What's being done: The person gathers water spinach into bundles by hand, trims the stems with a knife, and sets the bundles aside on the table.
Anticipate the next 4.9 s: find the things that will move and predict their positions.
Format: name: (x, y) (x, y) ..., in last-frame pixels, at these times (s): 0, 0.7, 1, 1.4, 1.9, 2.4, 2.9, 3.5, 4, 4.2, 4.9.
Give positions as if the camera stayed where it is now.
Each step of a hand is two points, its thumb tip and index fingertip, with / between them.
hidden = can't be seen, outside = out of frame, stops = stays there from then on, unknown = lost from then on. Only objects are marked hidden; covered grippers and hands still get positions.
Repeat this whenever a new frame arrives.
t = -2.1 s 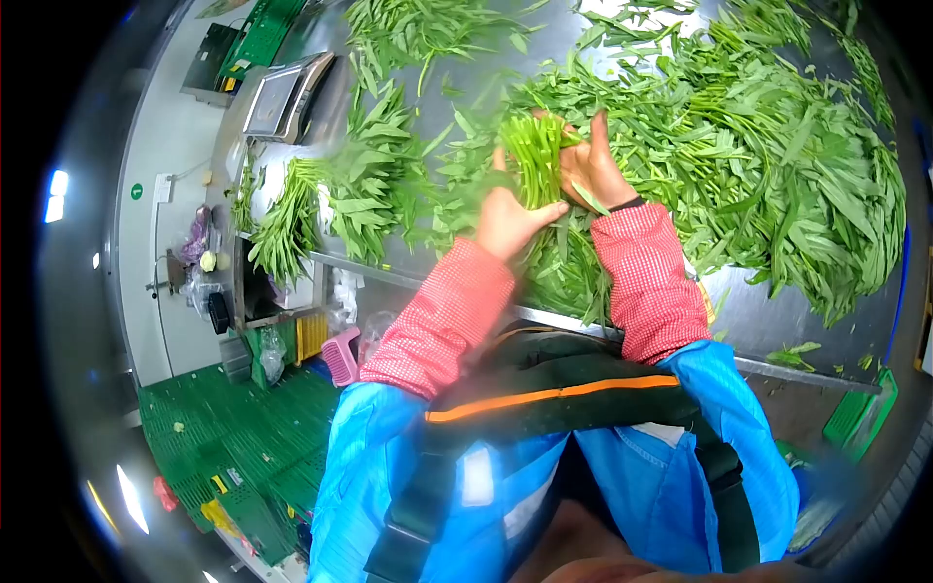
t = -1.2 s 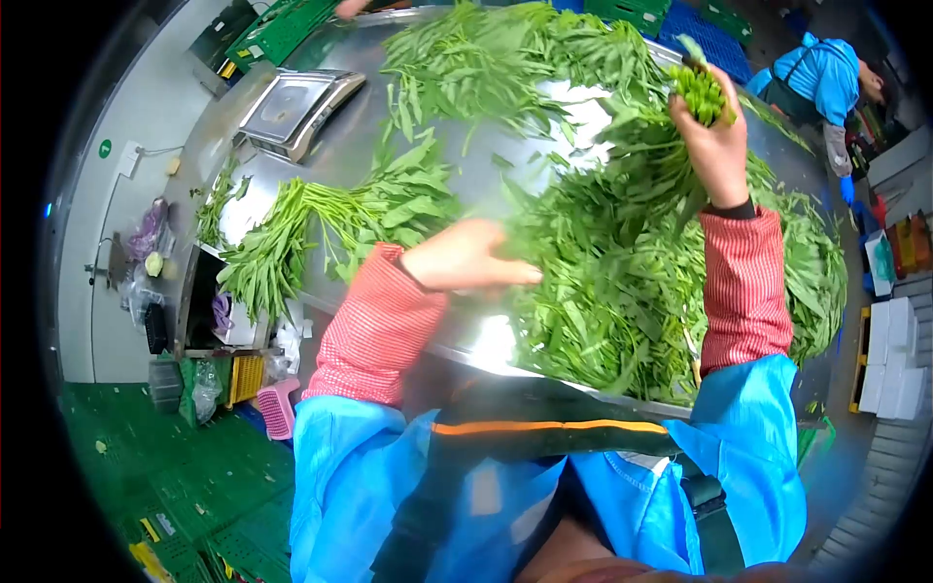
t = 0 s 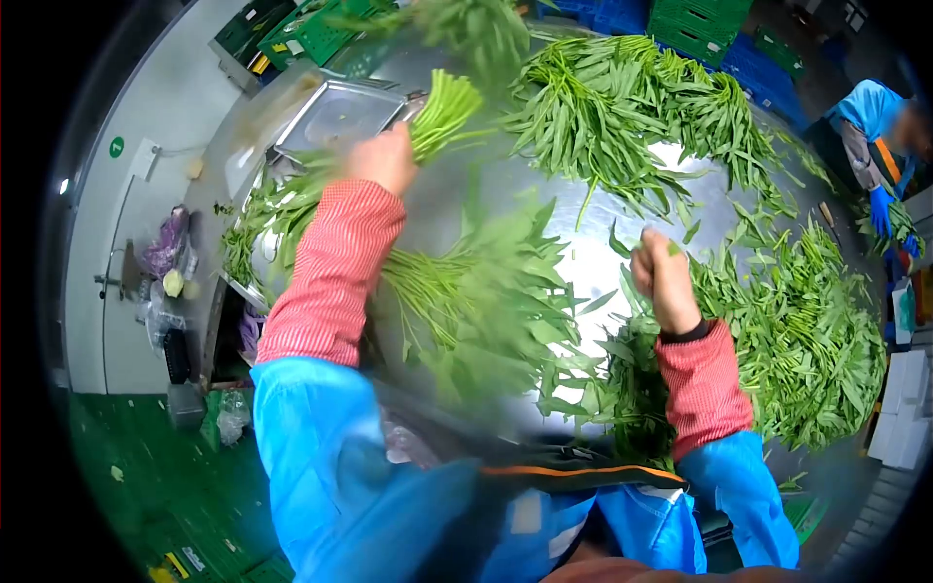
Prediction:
water spinach bundle: (364, 163) (404, 219) stops
water spinach bundle: hidden hidden hidden hidden (837, 349) (829, 327) (862, 306) (831, 312) (859, 294) stops
left hand: (402, 160)/(397, 139) (530, 206)/(520, 152) (626, 386)/(645, 347) (707, 457)/(720, 431) (736, 448)/(744, 425) (738, 440)/(746, 417) (754, 436)/(765, 416) (756, 432)/(767, 411) (825, 395)/(830, 376) (835, 381)/(838, 362) (839, 365)/(854, 325)
right hand: (650, 227)/(656, 263) (657, 343)/(663, 316) (744, 368)/(758, 359) (818, 348)/(839, 310) (820, 355)/(834, 331) (821, 332)/(827, 311) (863, 318)/(865, 304) (823, 323)/(829, 295) (862, 302)/(860, 292) (855, 303)/(855, 288) (861, 296)/(859, 285)

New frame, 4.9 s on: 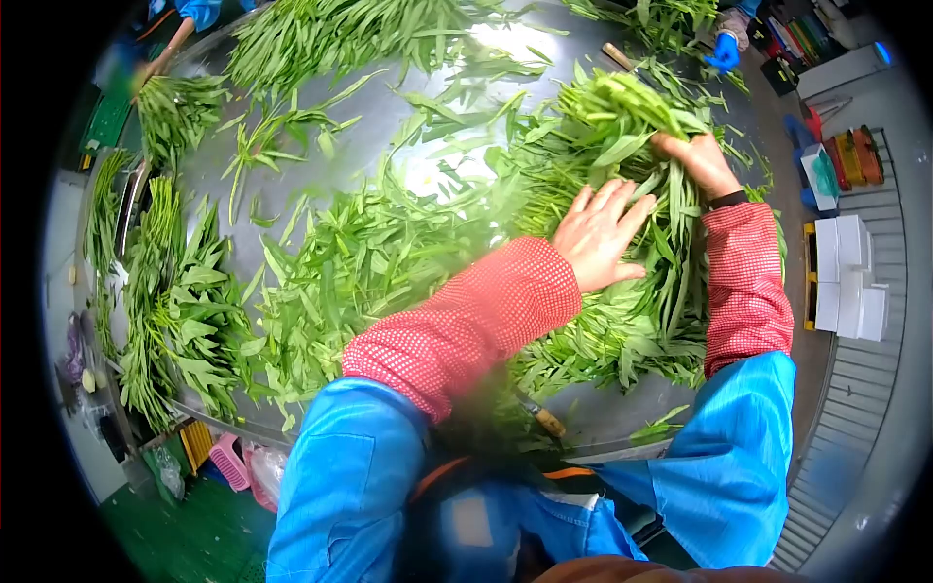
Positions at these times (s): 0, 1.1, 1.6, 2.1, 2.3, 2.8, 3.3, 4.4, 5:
water spinach bundle: (653, 131) (842, 170) (566, 376) (339, 566) (270, 367) (367, 329) (361, 332) (200, 410) (245, 398)
curved knife with wooden handle: (538, 412) (538, 412) (538, 412) (538, 412) (526, 399) (499, 400) hidden (519, 422) (509, 526)
left hand: (638, 270)/(648, 193) (635, 279)/(632, 205) (608, 408)/(651, 338) outside/(388, 542) (371, 382)/(380, 355) (418, 361)/(402, 312) (415, 354)/(399, 326) (159, 386)/(178, 347) (210, 424)/(225, 343)
right hand: (657, 139)/(655, 125) (834, 174)/(871, 148) (563, 399)/(641, 347) (595, 531)/(684, 466) (544, 427)/(562, 412) (500, 442)/(507, 426) (470, 380)/(473, 376) (513, 432)/(537, 404) (273, 424)/(265, 361)

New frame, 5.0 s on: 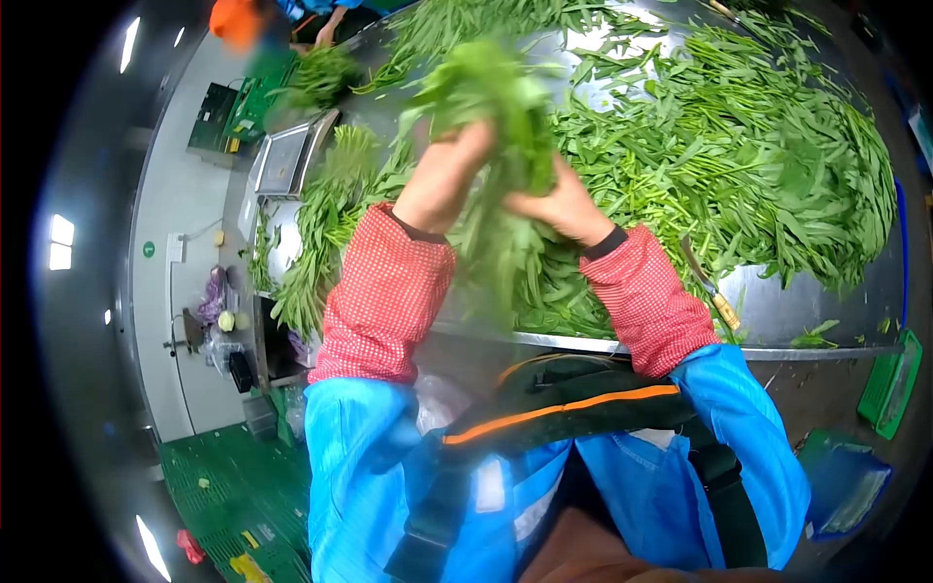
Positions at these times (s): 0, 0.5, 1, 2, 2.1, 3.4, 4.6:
water spinach bundle: (496, 153) (527, 169) (503, 190) (499, 221) (502, 222) (468, 248) (494, 223)
left hand: (485, 120)/(496, 104) (558, 237)/(520, 182) (448, 215)/(460, 157) (474, 257)/(448, 205) (474, 260)/(449, 208) (450, 297)/(458, 263) (469, 264)/(466, 208)
right hand: (506, 196)/(511, 146) (528, 193)/(519, 170) (570, 178)/(604, 138) (592, 159)/(593, 148) (617, 142)/(620, 133) (636, 132)/(636, 127) (539, 216)/(525, 189)

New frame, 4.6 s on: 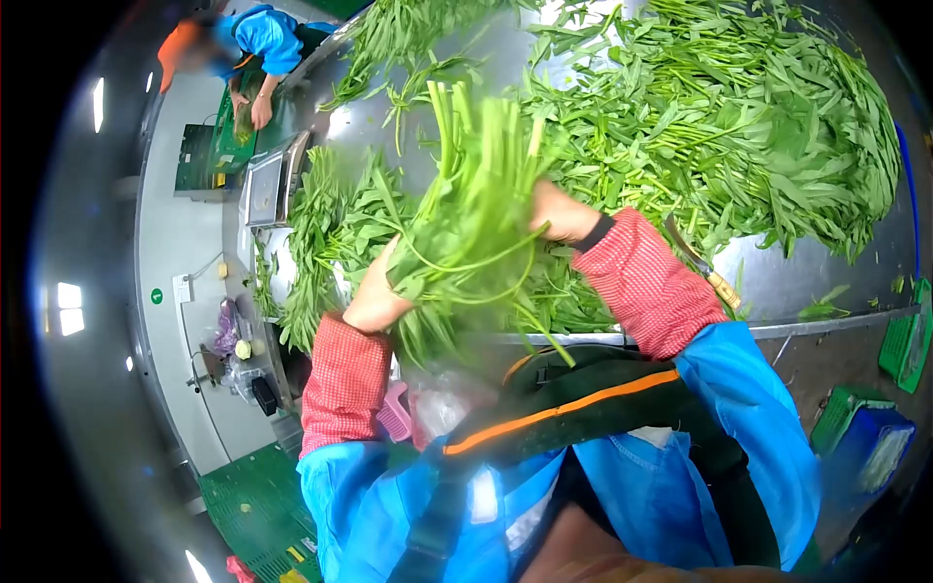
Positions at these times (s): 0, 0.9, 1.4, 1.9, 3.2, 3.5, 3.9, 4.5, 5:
water spinach bundle: (452, 240) (442, 227) (448, 237) (449, 245) (440, 242) (439, 228) (414, 242) (441, 241) (419, 233)
left hand: (433, 287)/(422, 229) (411, 264)/(387, 230) (411, 274)/(397, 234) (410, 279)/(396, 240) (418, 279)/(398, 242) (423, 269)/(403, 236) (405, 277)/(396, 246) (422, 284)/(398, 248) (366, 268)/(370, 225)
right hand: (497, 226)/(480, 197) (590, 91)/(582, 83) (636, 72)/(635, 100) (602, 73)/(612, 100) (580, 109)/(576, 102) (496, 215)/(493, 181) (565, 185)/(571, 171) (545, 159)/(541, 167) (541, 146)/(540, 142)

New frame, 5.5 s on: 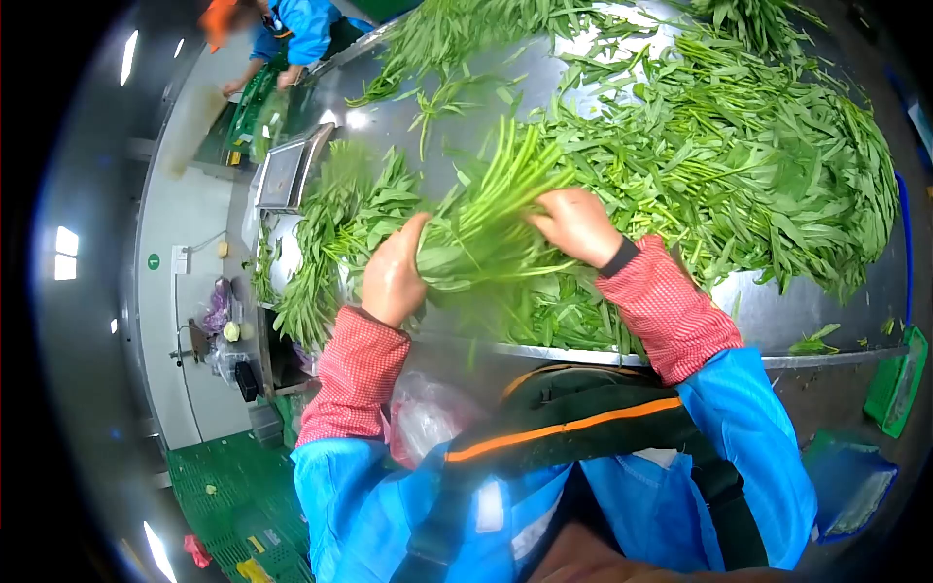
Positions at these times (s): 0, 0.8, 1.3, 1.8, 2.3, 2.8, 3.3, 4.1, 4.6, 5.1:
water spinach bundle: (469, 233) (435, 236) (431, 265) (430, 285) (433, 284) (431, 248) (455, 219) (462, 229) (470, 236) (435, 238)
left hand: (412, 262)/(425, 217) (422, 274)/(416, 242) (424, 280)/(438, 278) (420, 316)/(435, 320) (413, 317)/(435, 316) (420, 283)/(437, 271) (388, 230)/(404, 199) (387, 257)/(407, 212) (405, 262)/(426, 222) (414, 270)/(400, 241)
right hand: (530, 206)/(539, 206) (668, 125)/(665, 134) (524, 258)/(537, 201) (562, 166)/(551, 173) (590, 139)/(597, 157) (472, 257)/(493, 239) (612, 151)/(591, 168) (532, 181)/(531, 146) (517, 214)/(510, 205) (648, 133)/(649, 154)

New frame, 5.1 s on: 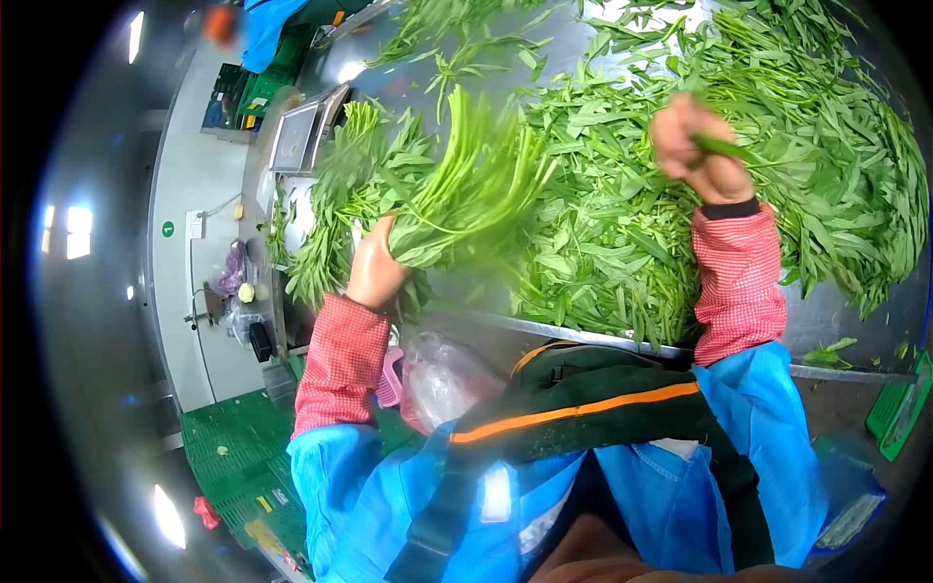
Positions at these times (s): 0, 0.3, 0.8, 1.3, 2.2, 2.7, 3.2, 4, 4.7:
water spinach bundle: (445, 211) (438, 209) (437, 223) (453, 226) (437, 224) (421, 227) (424, 245) (536, 217) (581, 230)
left hand: (422, 245)/(408, 214) (415, 246)/(399, 210) (430, 267)/(430, 231) (445, 279)/(452, 248) (428, 264)/(443, 255) (409, 271)/(431, 258) (410, 278)/(431, 269) (473, 237)/(496, 197) (531, 277)/(502, 203)
right hand: (684, 116)/(682, 138) (589, 164)/(601, 153) (570, 136)/(563, 127) (519, 171)/(519, 150) (528, 176)/(533, 173) (556, 183)/(550, 167) (612, 146)/(608, 150) (572, 166)/(538, 159) (618, 132)/(579, 144)

